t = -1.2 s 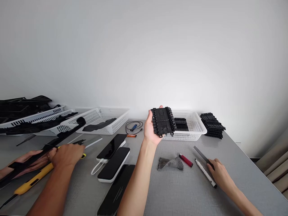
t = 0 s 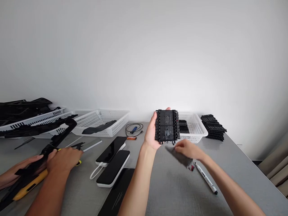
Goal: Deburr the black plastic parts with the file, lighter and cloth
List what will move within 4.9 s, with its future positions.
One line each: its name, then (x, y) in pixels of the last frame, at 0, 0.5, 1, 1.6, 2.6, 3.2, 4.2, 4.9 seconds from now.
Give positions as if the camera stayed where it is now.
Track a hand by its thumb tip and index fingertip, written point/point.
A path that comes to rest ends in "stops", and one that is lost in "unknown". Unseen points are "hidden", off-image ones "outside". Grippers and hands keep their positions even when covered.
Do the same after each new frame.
stack of black plastic parts: (167, 126) (170, 127) (170, 127) (160, 123) (163, 123) (174, 131) (172, 129) (165, 125)
gray cloth: (181, 157) (189, 130) (191, 125) (175, 132) (189, 147) (182, 127) (185, 131) (171, 136)
left hand: (157, 111)/(169, 109) (159, 112)/(172, 112) (160, 112)/(173, 112) (150, 111)/(162, 108) (152, 110)/(163, 107) (170, 116)/(178, 118) (164, 115)/(175, 116) (156, 111)/(171, 115)
right hand: (176, 151)/(176, 156) (186, 122)/(187, 127) (192, 119)/(187, 115) (181, 140)/(172, 131) (188, 134)/(179, 130) (184, 134)/(178, 122) (190, 126)/(184, 116) (175, 149)/(166, 138)

